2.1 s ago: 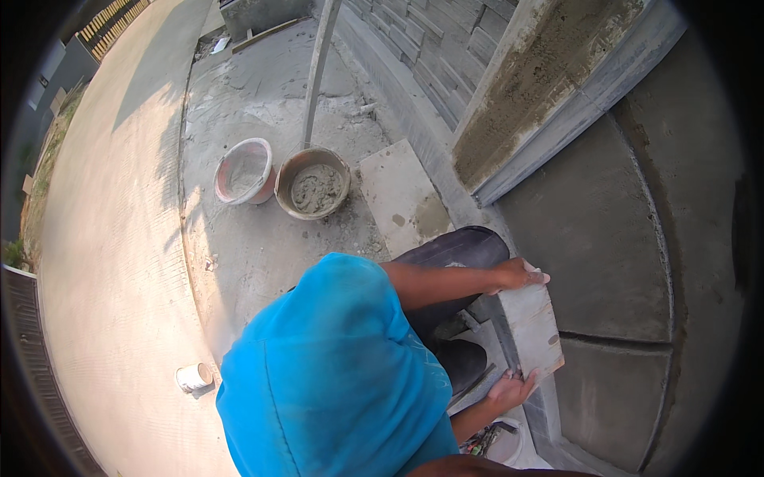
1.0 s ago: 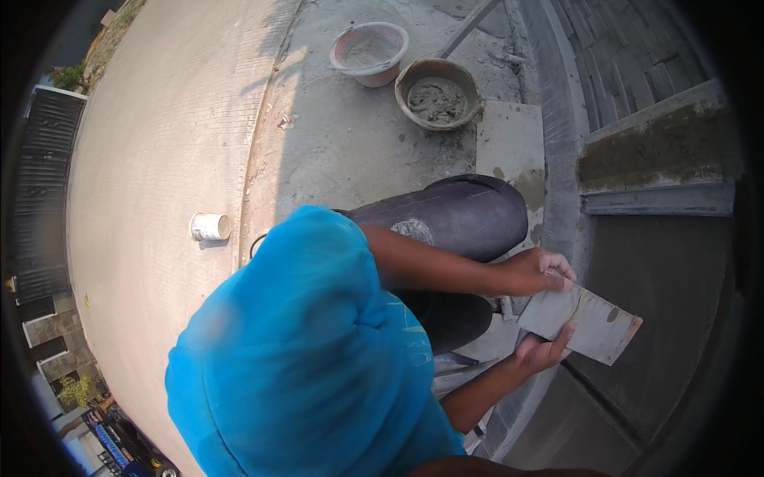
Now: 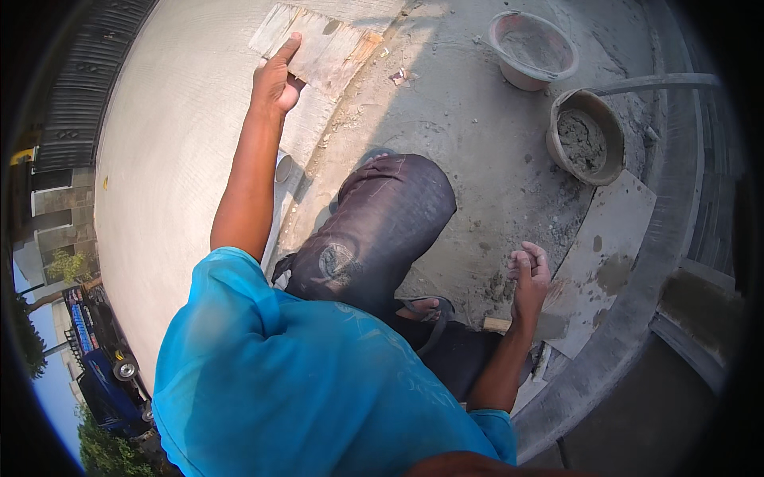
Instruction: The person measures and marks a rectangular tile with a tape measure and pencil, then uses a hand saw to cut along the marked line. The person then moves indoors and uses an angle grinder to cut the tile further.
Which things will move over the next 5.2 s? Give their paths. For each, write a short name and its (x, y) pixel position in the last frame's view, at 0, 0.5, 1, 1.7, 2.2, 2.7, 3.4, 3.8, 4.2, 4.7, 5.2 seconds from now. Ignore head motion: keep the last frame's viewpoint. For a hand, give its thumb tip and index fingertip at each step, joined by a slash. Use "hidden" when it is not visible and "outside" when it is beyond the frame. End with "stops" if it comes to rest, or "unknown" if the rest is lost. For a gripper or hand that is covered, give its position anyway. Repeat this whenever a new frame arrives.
rectangular plywood board: (315, 48) (327, 93) (337, 47) (337, 52) (344, 35) (339, 48) (343, 39) (331, 76) (340, 65) (347, 39) (346, 35)
left hand: (295, 40)/(293, 35) (325, 100)/(315, 94) (348, 38)/(344, 39) (345, 38)/(333, 36) (345, 23)/(335, 24) (345, 37)/(332, 32) (354, 24)/(344, 23) (340, 68)/(327, 58) (346, 58)/(332, 49) (359, 26)/(348, 19) (351, 30)/(338, 26)
right hand: (520, 256)/(523, 246) (502, 240)/(511, 231) (471, 178)/(478, 173) (459, 179)/(466, 177) (449, 178)/(457, 173) (491, 209)/(498, 201) (489, 196)/(495, 184) (486, 223)/(495, 213) (494, 212)/(503, 202) (497, 214)/(503, 205) (491, 224)/(498, 211)

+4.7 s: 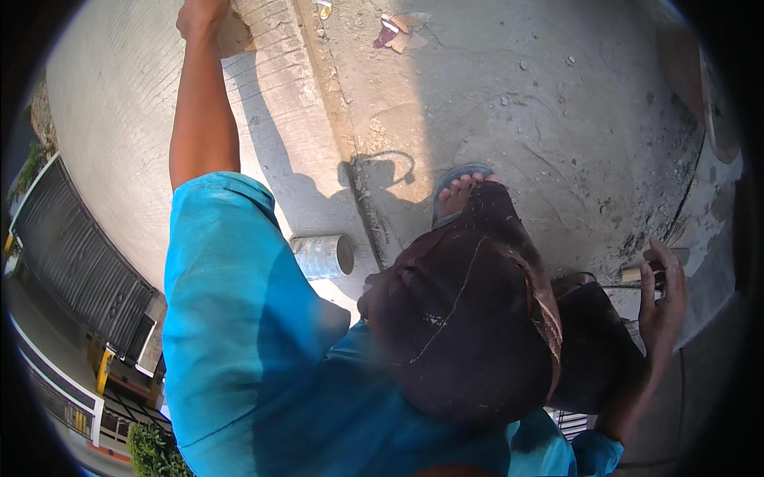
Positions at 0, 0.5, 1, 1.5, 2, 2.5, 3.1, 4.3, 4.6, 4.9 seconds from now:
rectangular plywood board: (234, 26) (226, 24) outside (737, 220) hidden (696, 340) (674, 305) (639, 311) (626, 315) (619, 300)
left hand: outside/(204, 7) (225, 15)/(201, 28) unknown
right hand: (649, 268)/(655, 245) (643, 288)/(651, 265) (657, 307)/(670, 287) (680, 326)/(692, 300) (665, 330)/(675, 305) (684, 365)/(688, 336) (676, 314)/(672, 300) (640, 315)/(639, 310) (595, 333)/(592, 335) (561, 339)/(561, 343)

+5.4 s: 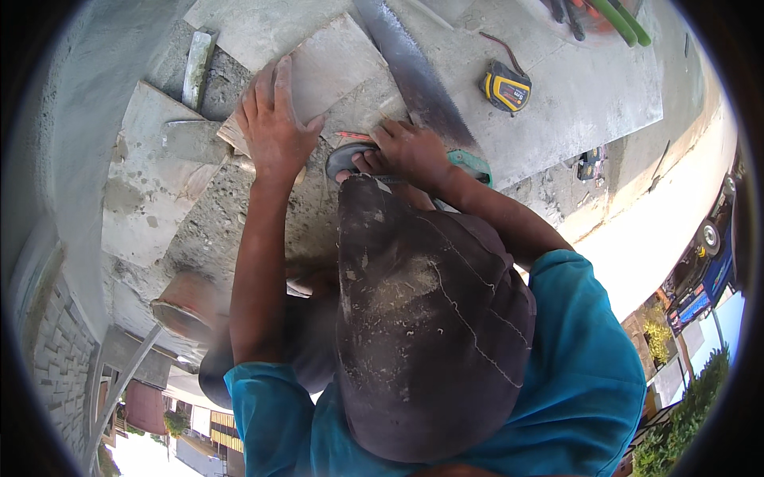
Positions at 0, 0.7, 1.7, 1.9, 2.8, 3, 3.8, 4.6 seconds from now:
rectangular plywood board: (313, 81) (368, 111) stops
yellow and black tape measure: (506, 88) (499, 85) (343, 184) (317, 189) (268, 158) (276, 150) (298, 163) (365, 206)
red pencil: (355, 136) (502, 74) (371, 99) (364, 80) (485, 60) (516, 78) (441, 74) (397, 111)
hand saw with green handle: (421, 89) (421, 89) (421, 89) (421, 89) (463, 109) (473, 99) (544, 107) (544, 107)
left hand: (319, 115)/(290, 59) (367, 127)/(320, 63) (351, 129)/(361, 122) (323, 142)/(316, 131) (257, 123)/(266, 116) (265, 124)/(274, 114) (292, 131)/(282, 131) (395, 165)/(373, 142)
right hand: (373, 154)/(378, 137) (485, 99)/(509, 86) (364, 155)/(384, 137) (368, 111)/(386, 93) (465, 100)/(465, 84) (495, 107)/(499, 99) (431, 88)/(444, 80) (391, 162)/(413, 144)

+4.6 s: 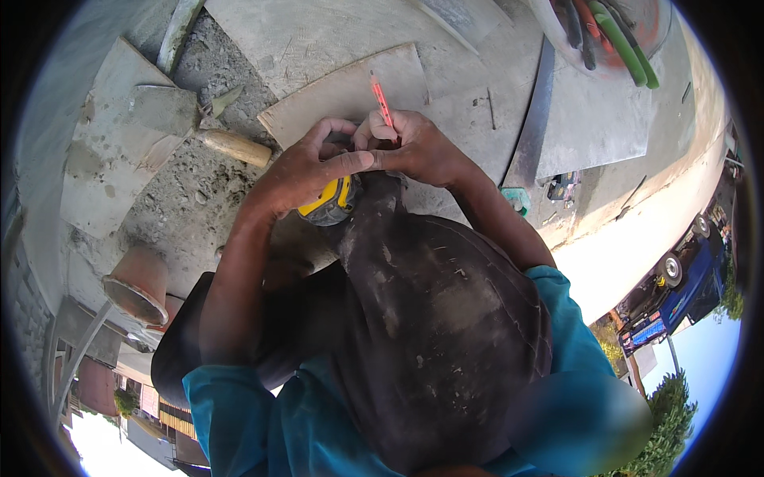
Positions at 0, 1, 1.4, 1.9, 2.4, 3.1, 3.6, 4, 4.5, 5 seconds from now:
yellow and black tape measure: (330, 200) (269, 160) stops
red pencil: (382, 105) (449, 42) (451, 56) (485, 99) hidden hidden hidden hidden hidden hidden
left hand: (368, 161)/(348, 133) (271, 117)/(261, 117) stops
right hand: (364, 157)/(391, 142) (424, 52)/(438, 35) (431, 47)/(439, 31) (482, 64)/(476, 38) (453, 42)/(446, 46) (416, 54)/(421, 47) (415, 53)/(420, 48) stops

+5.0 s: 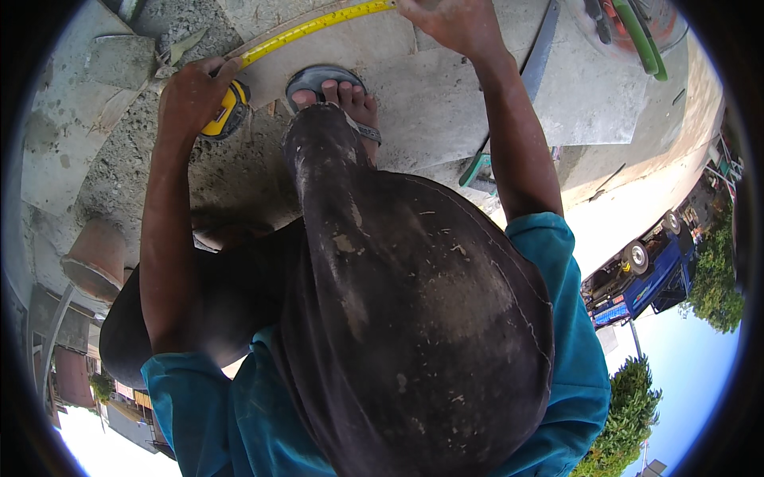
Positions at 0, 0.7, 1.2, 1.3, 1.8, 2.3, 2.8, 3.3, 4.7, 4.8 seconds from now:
red pencil: hidden hidden (451, 8) (453, 11) (464, 17) (463, 18) (459, 17) (443, 10) stops
right hand: outside outside (408, 5)/(419, 0) (409, 6)/(419, 2) (416, 5)/(426, 2) (416, 12)/(419, 4) (412, 8)/(419, 5) (409, 10)/(418, 7) (403, 7)/(421, 5) (403, 8)/(419, 7)

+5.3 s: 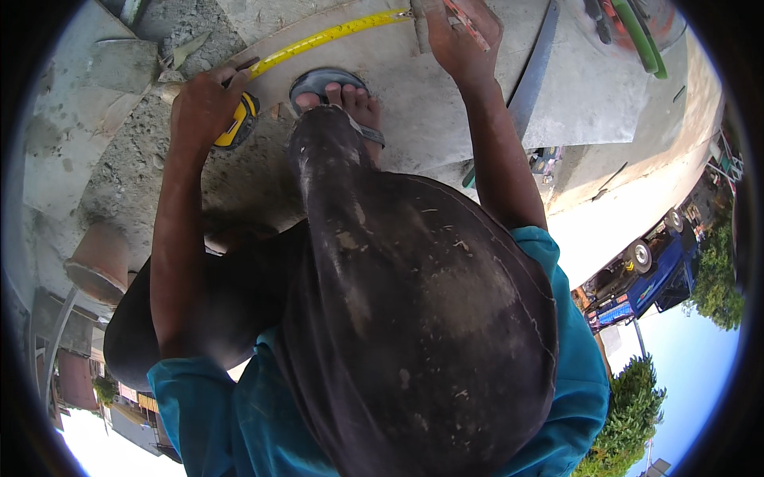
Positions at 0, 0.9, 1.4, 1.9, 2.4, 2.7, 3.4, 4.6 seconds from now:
rectangular plywood board: (327, 52) (327, 52) (327, 52) (327, 52) (278, 19) (266, 28) (249, 73) (249, 73)
yellow and black tape measure: (238, 122) (240, 109) (388, 101) (450, 93) (462, 68) (433, 38) (438, 18) (376, 12)
red pencil: (466, 23) (410, 49) (428, 85) (482, 90) (483, 68) (453, 35) (459, 23) (317, 21)
left hand: (245, 72)/(234, 82) (231, 58)/(245, 52) (367, 42)/(367, 36) (428, 54)/(408, 15) (330, 19)/outside (319, 21)/(238, 7) outside outside
right hand: outside (363, 27)/(372, 6) (389, 59)/(379, 42) (455, 57)/(446, 49) (461, 47)/(461, 40) (437, 26)/(440, 18) (444, 16)/(447, 1) (296, 10)/outside

